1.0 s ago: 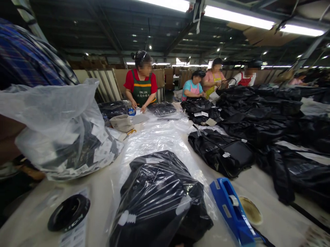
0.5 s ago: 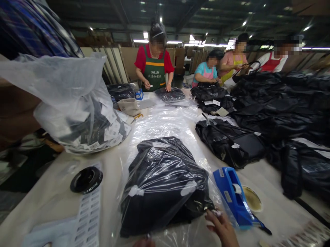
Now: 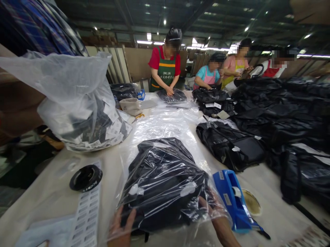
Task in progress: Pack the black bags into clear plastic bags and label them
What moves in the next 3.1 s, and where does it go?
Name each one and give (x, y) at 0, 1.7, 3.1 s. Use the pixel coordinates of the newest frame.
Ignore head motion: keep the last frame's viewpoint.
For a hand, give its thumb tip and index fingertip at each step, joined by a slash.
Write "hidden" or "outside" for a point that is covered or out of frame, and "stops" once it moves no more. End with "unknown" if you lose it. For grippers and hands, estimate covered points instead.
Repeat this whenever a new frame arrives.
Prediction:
left hand: (120, 223)/(130, 213) (142, 196)/(123, 192) (142, 200)/(142, 188)
right hand: (200, 196)/(205, 186) (187, 177)/(191, 170) (181, 189)/(176, 178)

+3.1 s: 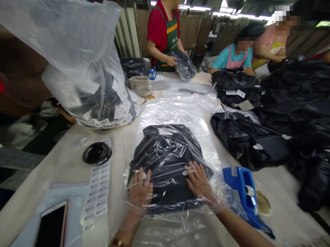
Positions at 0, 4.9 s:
clear plastic bag: (168, 176) (175, 153)
left hand: (148, 182)/(149, 171) (176, 142)/(173, 133)

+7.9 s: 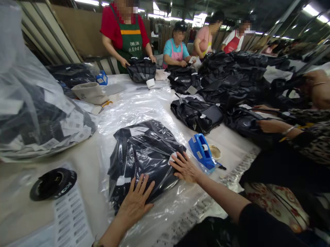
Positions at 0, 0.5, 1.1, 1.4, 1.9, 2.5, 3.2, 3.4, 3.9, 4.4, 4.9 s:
clear plastic bag: (146, 170) (147, 170) (148, 169) (149, 169) (151, 166) (149, 164) (148, 160) (148, 160) (147, 164) stops
left hand: (153, 202)/(155, 182) (152, 204)/(159, 191) (150, 206)/(159, 190) (155, 204)/(159, 189) (158, 199)/(159, 189) (162, 212)/(161, 199) (155, 190)/(155, 194) (156, 188)/(156, 190) (156, 186)/(156, 190) stops
right hand: (175, 174)/(169, 163) (181, 209)/(173, 193) (193, 211)/(182, 201) (201, 193)/(188, 189) (184, 197)/(180, 197) (175, 185)/(177, 188) (175, 179)/(177, 180) (175, 179)/(176, 180) (194, 178)/(191, 179) (194, 189)/(191, 182) (198, 178)/(197, 181)

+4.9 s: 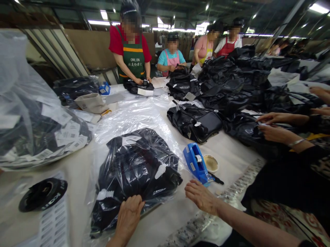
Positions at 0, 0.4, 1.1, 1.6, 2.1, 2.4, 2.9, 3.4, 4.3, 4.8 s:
left hand: (142, 201)/(140, 208) (140, 204)/(140, 210) (136, 204)/(142, 197) (151, 195)/(144, 198) (151, 193)/(144, 197) (152, 193)/(143, 197) (148, 197)/(143, 195) (152, 195)/(144, 197) (152, 193)/(144, 196) (153, 193)/(145, 194)
right hand: (187, 195)/(187, 197) (182, 180)/(185, 185) (180, 178)/(184, 181) (181, 175)/(183, 176) (185, 174)/(186, 171) (204, 172)/(203, 169) (207, 171)/(206, 177) (219, 191)/(218, 197) (194, 202)/(192, 208) (172, 194)/(173, 193)

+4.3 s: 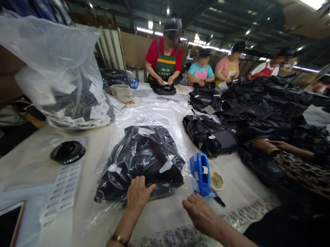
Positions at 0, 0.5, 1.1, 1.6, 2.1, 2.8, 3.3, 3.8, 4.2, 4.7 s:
left hand: (152, 184)/(144, 184) (153, 184)/(146, 183) (153, 184)/(146, 182) (153, 184)/(146, 183) (153, 184)/(146, 183) (153, 184)/(146, 182) (151, 185)/(145, 183) (93, 219)/(107, 210) (92, 207)/(96, 207) (101, 212)/(104, 207)
right hand: (191, 208)/(187, 213) (171, 191)/(172, 191) (168, 181)/(168, 183) (168, 182)/(169, 182) (170, 179)/(169, 181) (175, 174)/(176, 171) (167, 191)/(164, 186) stops

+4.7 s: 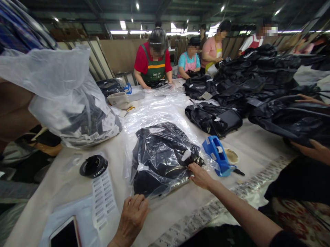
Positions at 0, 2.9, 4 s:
left hand: (147, 205)/(147, 202) (142, 190)/(139, 197) (143, 191)/(143, 195)
right hand: (192, 177)/(188, 171) (220, 188)/(224, 194) (148, 191)/(154, 182)

